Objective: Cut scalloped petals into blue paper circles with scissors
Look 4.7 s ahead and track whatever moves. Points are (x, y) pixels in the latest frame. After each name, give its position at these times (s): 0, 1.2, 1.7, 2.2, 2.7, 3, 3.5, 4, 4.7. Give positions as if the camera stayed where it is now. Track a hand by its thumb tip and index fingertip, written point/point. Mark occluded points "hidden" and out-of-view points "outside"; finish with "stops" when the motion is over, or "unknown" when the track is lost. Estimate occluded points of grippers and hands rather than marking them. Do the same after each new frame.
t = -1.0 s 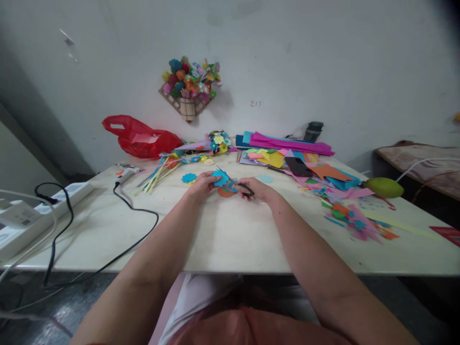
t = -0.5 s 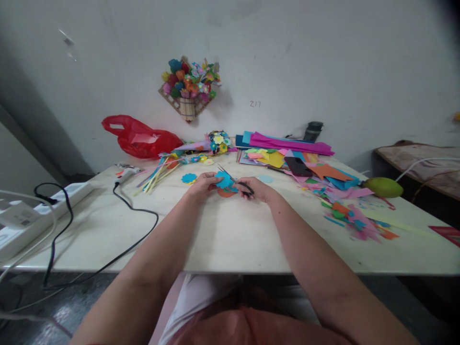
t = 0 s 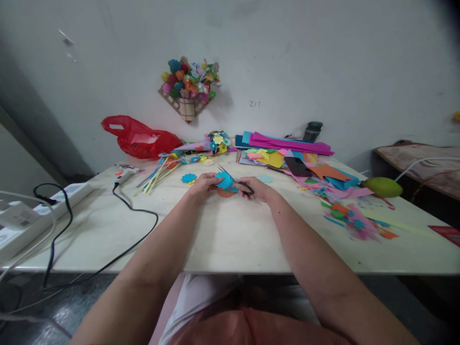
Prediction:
black-handled scissors: (236, 181) (243, 175) (239, 174) (239, 175) (240, 179) (237, 179) (243, 178) (260, 175) (260, 178)
blue scalloped paper circle: (224, 181) (227, 184) (229, 186) (227, 179) (222, 176) (218, 173) (222, 166) (238, 165) (244, 170)
left hand: (224, 179)/(220, 181) (228, 184)/(223, 184) (233, 187)/(228, 187) (230, 183)/(228, 180) (227, 179)/(225, 179) (223, 175)/(222, 174) (226, 168)/(225, 166) (240, 166)/(239, 163) (247, 171)/(246, 168)
right hand: (232, 187)/(236, 190) (235, 181)/(236, 174) (231, 183)/(232, 174) (231, 182)/(234, 175) (233, 183)/(235, 182) (230, 175)/(232, 183) (239, 179)/(241, 185) (255, 174)/(255, 180) (254, 180)/(258, 185)

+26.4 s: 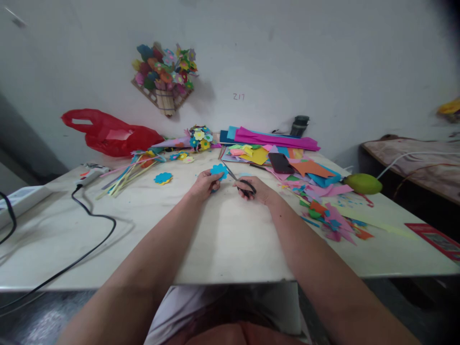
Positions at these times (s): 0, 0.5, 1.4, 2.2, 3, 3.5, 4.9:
blue scalloped paper circle: (219, 172) (221, 173) (218, 171) (219, 170) (214, 168) (190, 164) (163, 177)
left hand: (227, 173)/(217, 179) (228, 176)/(218, 180) (225, 173)/(223, 169) (222, 170)/(216, 163) (214, 163)/(209, 168) (186, 162)/(187, 164) unknown

